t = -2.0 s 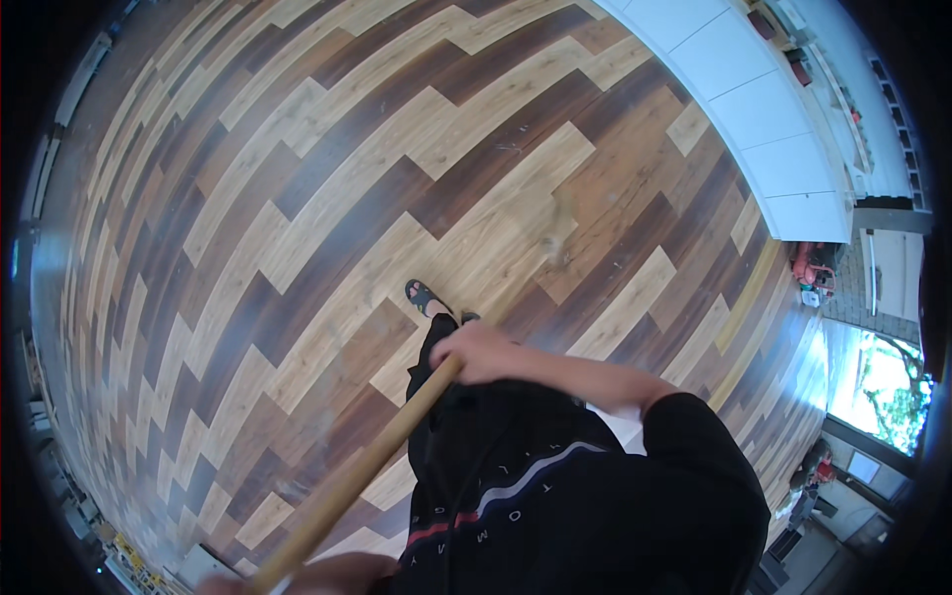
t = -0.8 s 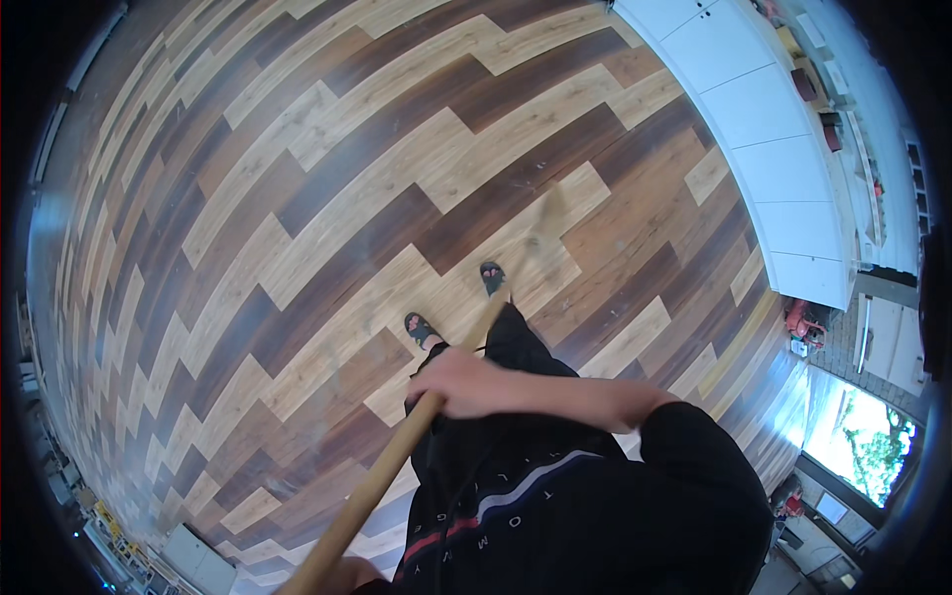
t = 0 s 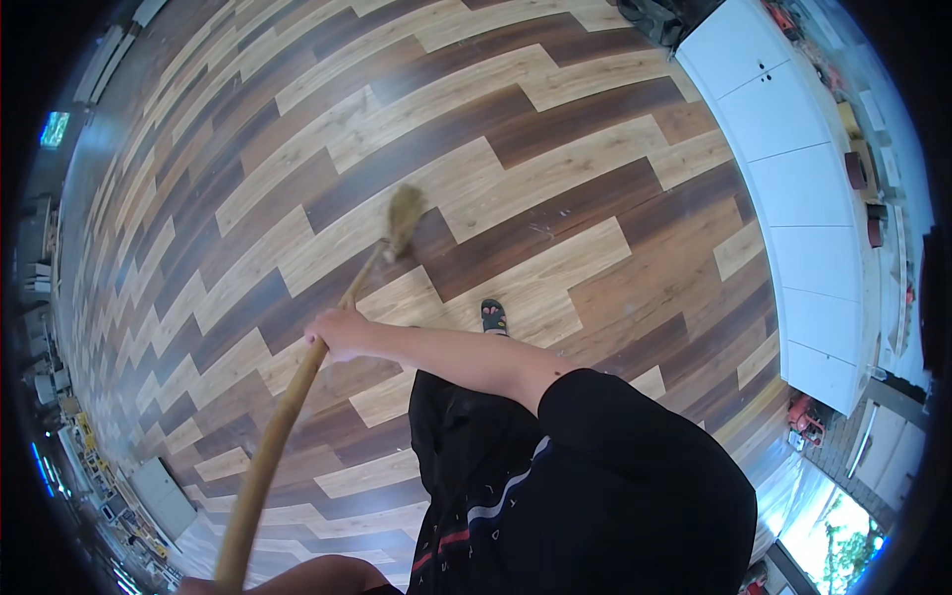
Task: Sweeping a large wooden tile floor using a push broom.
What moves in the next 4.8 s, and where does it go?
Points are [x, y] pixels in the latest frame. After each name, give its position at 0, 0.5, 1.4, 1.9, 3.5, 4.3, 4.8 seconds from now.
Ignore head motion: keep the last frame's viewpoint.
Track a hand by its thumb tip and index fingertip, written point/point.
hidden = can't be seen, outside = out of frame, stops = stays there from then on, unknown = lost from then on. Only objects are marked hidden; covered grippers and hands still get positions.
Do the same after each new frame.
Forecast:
bamboo-handled straw broom: [312, 360] [425, 361] [289, 249] [439, 139] outside [268, 55] [240, 108]
right hand: [332, 352]/[318, 347] [452, 362]/[433, 353] [268, 303]/[261, 301] [472, 201]/[459, 191] [458, 81]/[452, 83] [326, 113]/[297, 121] [256, 102]/[237, 108]

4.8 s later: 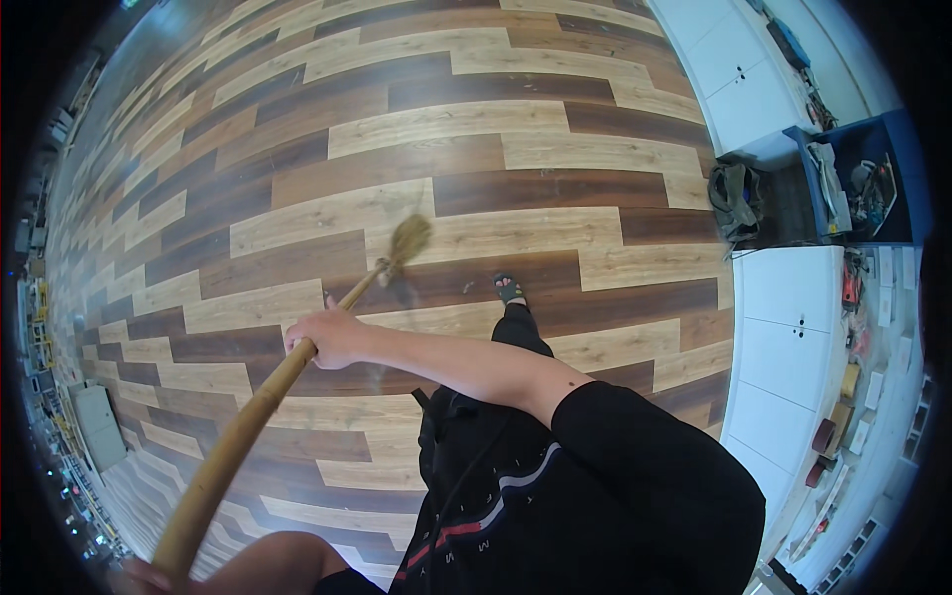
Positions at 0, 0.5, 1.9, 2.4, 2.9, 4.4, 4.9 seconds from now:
bamboo-handled straw broom: [297, 360] [519, 313] [390, 174] [286, 252] [324, 88] [142, 100] [436, 289]
right hand: [318, 360]/[294, 358] [532, 315]/[519, 303] [387, 236]/[378, 238] [297, 243]/[279, 245] [382, 163]/[378, 159] [153, 92]/[158, 107] [244, 207]/[252, 215]

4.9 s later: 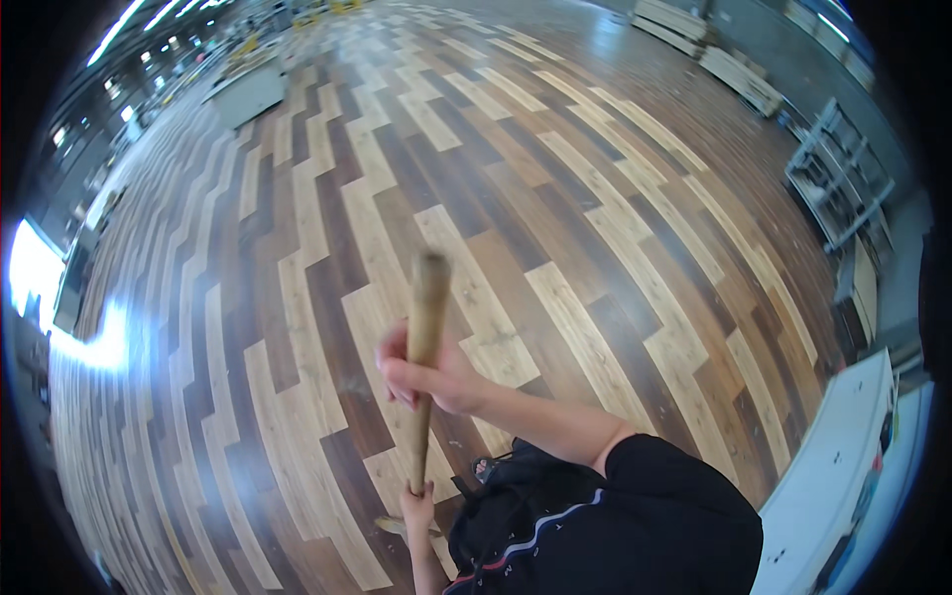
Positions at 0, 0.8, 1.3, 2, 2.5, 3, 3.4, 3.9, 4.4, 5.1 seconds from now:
bamboo-handled straw broom: [419, 446] [429, 472] [469, 390] [393, 512] [439, 367] [403, 381] [298, 420] [333, 371] [301, 402] [283, 311]
left hand: [431, 479]/[422, 481] [466, 476]/[455, 469] [506, 375]/[501, 366] [403, 512]/[402, 508] [475, 365]/[477, 354] [396, 380]/[390, 374] [330, 445]/[328, 442] [384, 386]/[385, 373] [298, 396]/[295, 389] [324, 337]/[325, 324]
right hand: [388, 370]/[390, 366] [551, 294]/[479, 348] [724, 551]/[711, 439] [457, 458]/[443, 446] [710, 364]/[632, 289] unknown

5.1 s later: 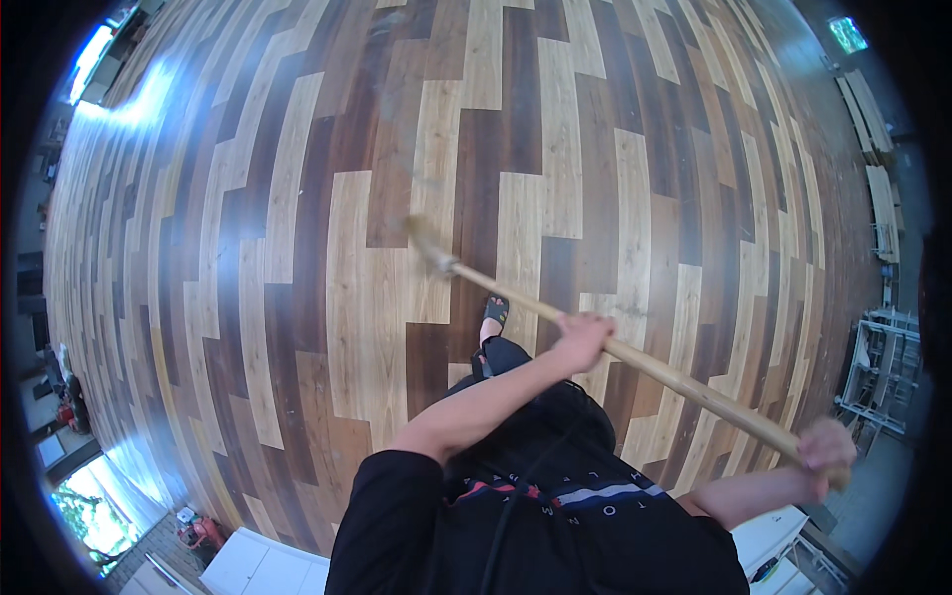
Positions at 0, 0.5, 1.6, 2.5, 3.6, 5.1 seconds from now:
bamboo-handled straw broom: [622, 351] [574, 327] [377, 231] [498, 164] [276, 47] [148, 117]
left hand: [596, 345]/[606, 333] [554, 341]/[562, 323] [415, 267]/[425, 247] [494, 152]/[499, 142] [328, 117]/[333, 109] [191, 158]/[194, 152]
right hand: [814, 487]/[809, 467] [889, 480]/[889, 445] unknown

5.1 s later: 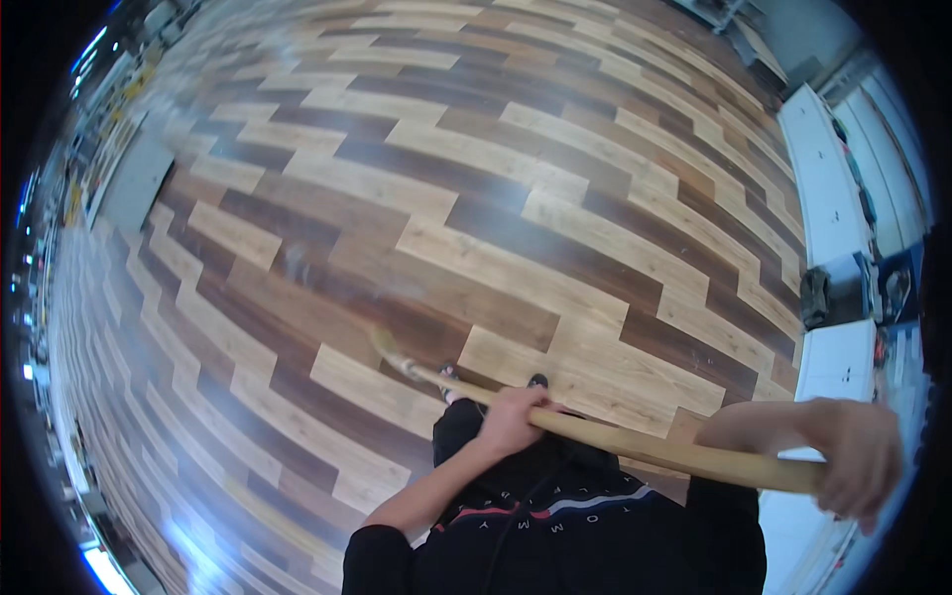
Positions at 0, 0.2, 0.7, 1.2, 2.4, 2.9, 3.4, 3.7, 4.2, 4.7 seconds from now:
bamboo-handled straw broom: [550, 421] [404, 423] [445, 301] [410, 358] [270, 246] [292, 205] [264, 253] [213, 284] [296, 153] [234, 157]
left hand: [555, 408]/[548, 403] [424, 427]/[426, 422] [492, 308]/[498, 289] [411, 344]/[403, 331] [314, 288]/[312, 285] [344, 233]/[346, 216] [262, 254]/[258, 247] [248, 321]/[246, 315] [326, 183]/[328, 170] [257, 197]/[261, 185]
right hand: [865, 521]/[858, 512] [571, 375]/[531, 396] [774, 348]/[760, 195] unknown

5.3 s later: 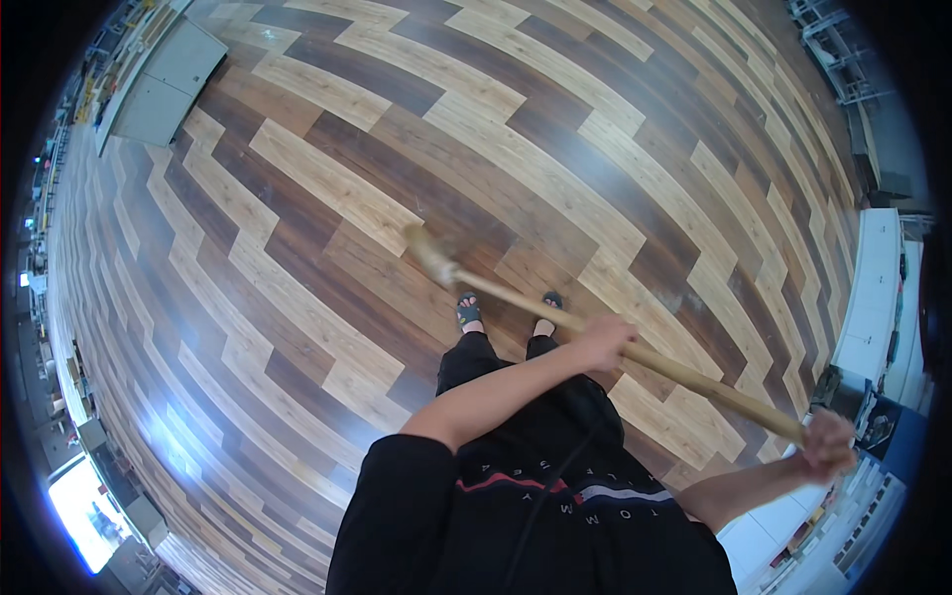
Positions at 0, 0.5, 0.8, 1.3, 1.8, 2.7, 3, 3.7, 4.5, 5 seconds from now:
bamboo-handled straw broom: [637, 353] [571, 383] [361, 336] [640, 269] [507, 161] [455, 121] [399, 150] [409, 83] [271, 56] [348, 51]
left hand: [613, 351]/[626, 338] [559, 375]/[571, 347] [357, 340]/[361, 330] [618, 287]/[631, 272] [503, 208]/[508, 193] [486, 161]/[502, 144] [372, 158]/[392, 129] [408, 124]/[417, 112] [277, 109]/[285, 99] [358, 89]/[373, 79]

